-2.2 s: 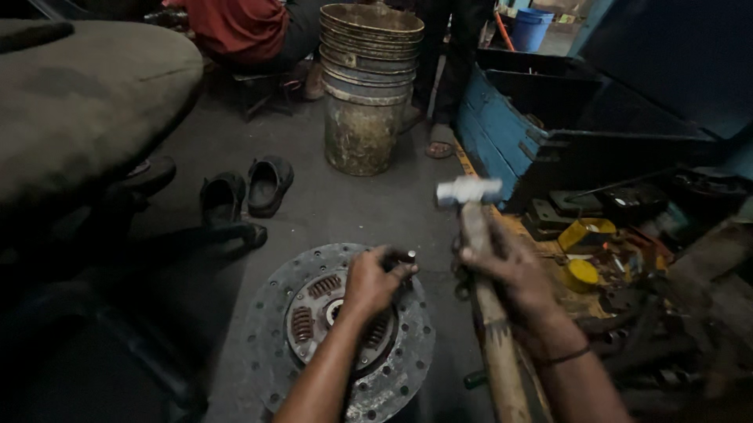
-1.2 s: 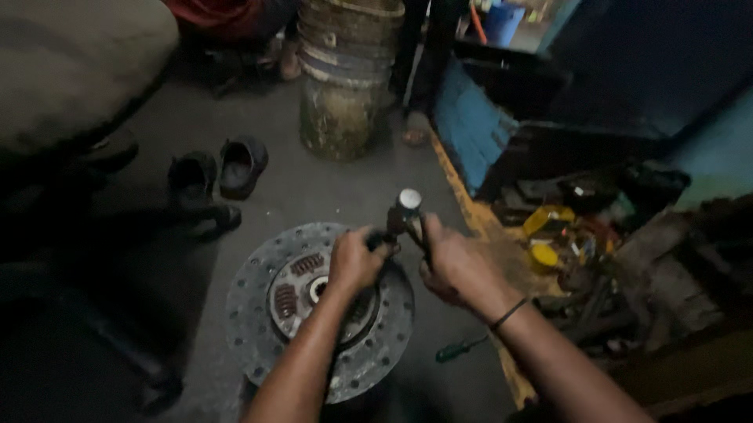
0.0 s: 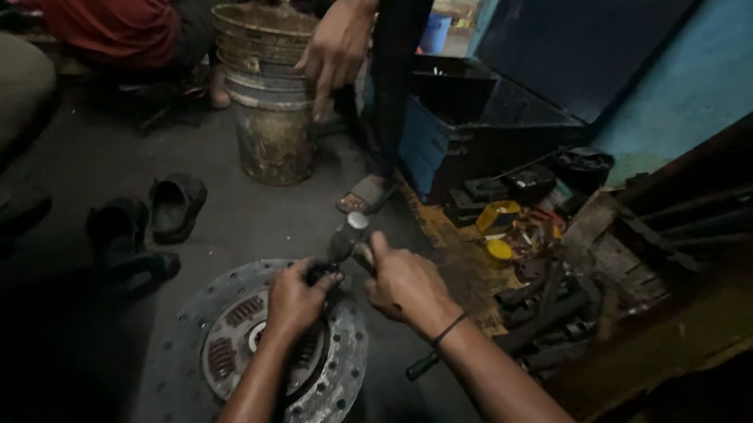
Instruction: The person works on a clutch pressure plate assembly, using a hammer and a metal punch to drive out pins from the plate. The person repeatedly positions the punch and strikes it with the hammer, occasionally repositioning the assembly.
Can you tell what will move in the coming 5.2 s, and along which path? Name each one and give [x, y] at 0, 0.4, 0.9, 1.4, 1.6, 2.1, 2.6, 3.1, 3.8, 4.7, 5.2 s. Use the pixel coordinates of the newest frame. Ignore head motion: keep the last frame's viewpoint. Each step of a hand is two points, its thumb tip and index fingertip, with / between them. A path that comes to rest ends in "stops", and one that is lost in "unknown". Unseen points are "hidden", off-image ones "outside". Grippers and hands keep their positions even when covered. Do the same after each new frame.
wooden-handled hammer: [366, 253] [374, 251] [390, 292] [411, 345] [412, 326] [365, 257] [488, 175] [408, 361] [397, 367] [393, 349] [385, 358]
right hand: [373, 283]/[383, 251] [379, 286]/[388, 251] [388, 317]/[396, 284] [381, 318]/[385, 303] [384, 299]/[396, 278] [372, 286]/[381, 256] [478, 129]/[485, 136] [383, 301]/[376, 308] [380, 310]/[380, 318] [379, 300]/[380, 314] [363, 312]/[359, 323]

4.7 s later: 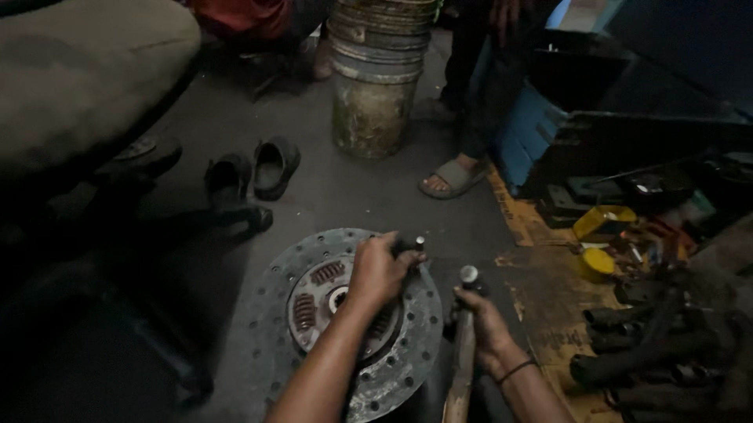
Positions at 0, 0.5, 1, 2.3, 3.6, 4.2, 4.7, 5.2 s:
wooden-handled hammer: [465, 341] [457, 348] [467, 350] [475, 349] [433, 224] [466, 245] [493, 263] [482, 376]
metal punch: [416, 247] [412, 245] [408, 246] hidden [413, 248] [416, 246] [409, 239] [395, 242]
right hand: [457, 289]/[456, 302] [440, 297]/[434, 307] [486, 283]/[454, 297] [493, 278]/[477, 288] [432, 247]/[450, 222] [478, 157]/[483, 130] [484, 290]/[512, 251] [462, 341]/[461, 349]

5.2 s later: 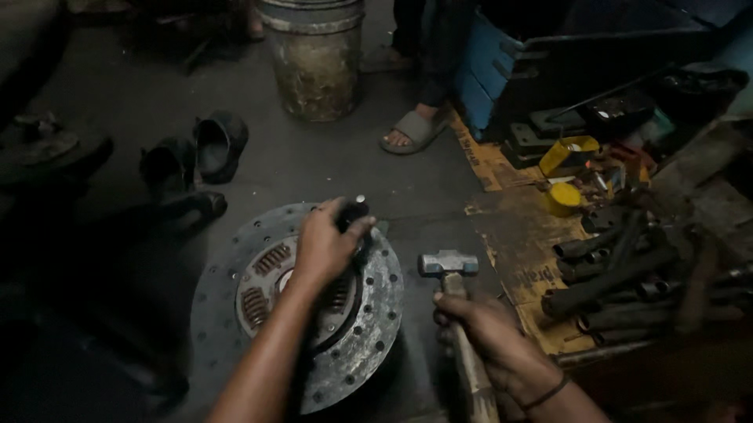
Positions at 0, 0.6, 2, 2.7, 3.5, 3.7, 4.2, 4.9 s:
wooden-handled hammer: [462, 329] [454, 341] hidden [419, 363] [419, 363] [419, 363] [418, 364] [411, 168]
metal punch: [358, 207] [329, 203] [359, 206] [356, 209] [361, 209] [360, 206] [364, 203] [369, 202]
left hand: [367, 219]/[350, 203] [344, 210]/[333, 206] [370, 217]/[361, 206] [359, 221]/[358, 208] [358, 223]/[356, 207] [360, 224]/[353, 206] [370, 214]/[361, 204] [378, 218]/[367, 205]
right hand: [439, 298]/[440, 306] [436, 300]/[433, 304] [376, 237]/[383, 219] [375, 242]/[380, 210] [369, 250]/[365, 210] [375, 233]/[371, 201] [390, 295]/[399, 310] [434, 206]/[437, 162]

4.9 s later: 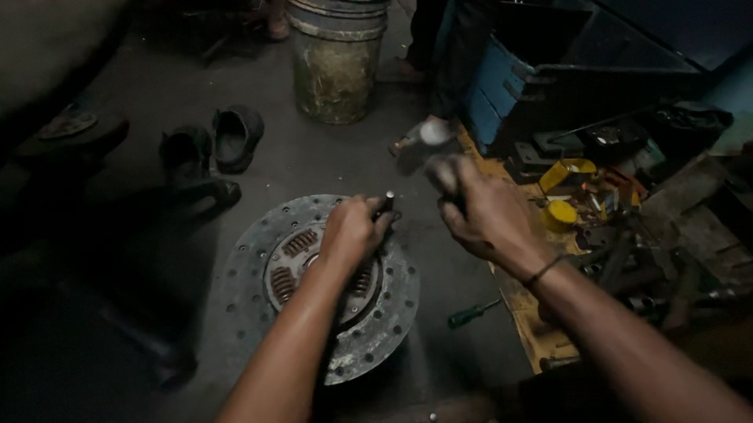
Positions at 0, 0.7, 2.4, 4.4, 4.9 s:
wooden-handled hammer: [444, 170] [486, 170] hidden [427, 180] [413, 202]
right hand: [452, 209]/[457, 169] [474, 147]/[482, 121] [523, 41]/outside [459, 190]/[459, 171] [453, 189]/[449, 172]

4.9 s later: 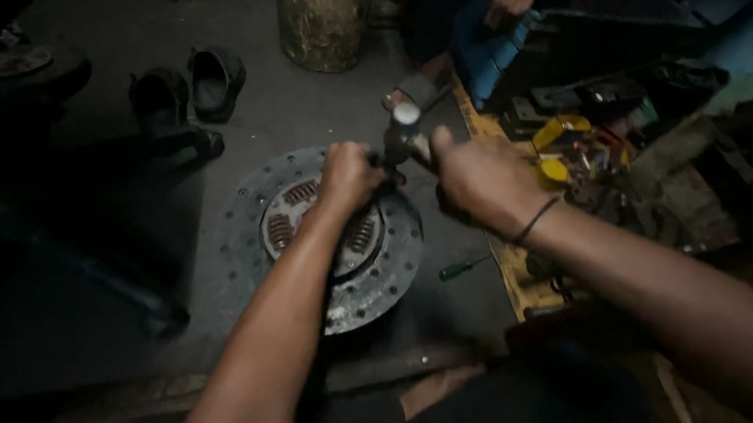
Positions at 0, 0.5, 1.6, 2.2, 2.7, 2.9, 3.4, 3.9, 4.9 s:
wooden-handled hammer: [421, 148] [426, 59] [458, 238] [478, 261] [451, 177] [454, 110] [469, 79] [441, 134] [429, 141]
metal punch: [389, 168] [385, 162] [385, 174] [406, 176] stops
left hand: [386, 172]/[372, 160] [387, 178]/[382, 161] [209, 215]/[215, 246] [224, 214]/[242, 222] [228, 209]/[231, 210] [232, 206]/[244, 200] [231, 206]/[243, 203] [230, 211]/[238, 207] [239, 210]/[249, 209]
right hand: [457, 139]/[454, 120] [439, 73]/[450, 51] [434, 220]/[455, 196] [454, 221]/[471, 202] [479, 184]/[472, 169] [479, 146]/[479, 112] [485, 132]/[492, 78] [462, 176]/[458, 121] [449, 179]/[453, 143]

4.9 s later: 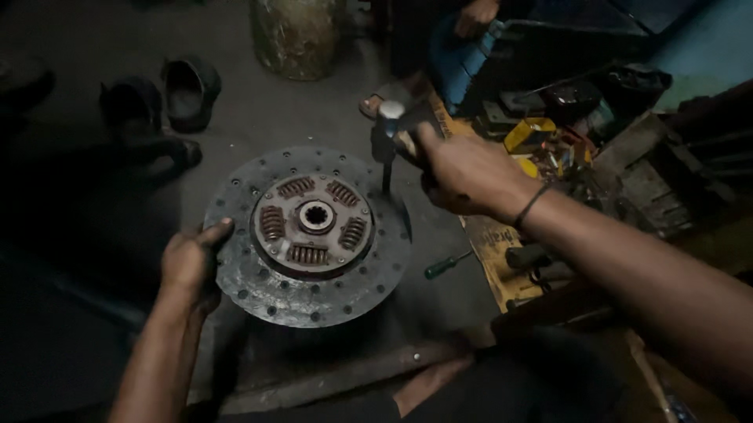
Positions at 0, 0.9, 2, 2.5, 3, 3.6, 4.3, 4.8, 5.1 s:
wooden-handled hammer: [412, 145] [450, 115] [391, 304] [396, 299] [411, 268] [408, 267] [411, 264] [405, 268] [404, 269]
metal punch: [387, 176] [386, 182] [350, 178] [360, 176] stops
round clutch plate with springs: [311, 231] [307, 237] [265, 244] [282, 243] [285, 241] [282, 243] [283, 244] [289, 242] [288, 241]
left hand: [225, 220]/[234, 219] [224, 223]/[232, 224] [188, 237]/[186, 236] [199, 236]/[205, 232] [204, 232]/[210, 227] [199, 234]/[202, 233] [198, 237]/[198, 237] [205, 239]/[205, 231] [216, 246]/[202, 230]
right hand: [432, 180]/[434, 146] [450, 146]/[475, 91] [390, 263]/[386, 260] [383, 264]/[392, 243] [399, 237]/[409, 223] [391, 237]/[402, 211] [392, 236]/[408, 207] [393, 233]/[390, 215] [393, 234]/[396, 216]

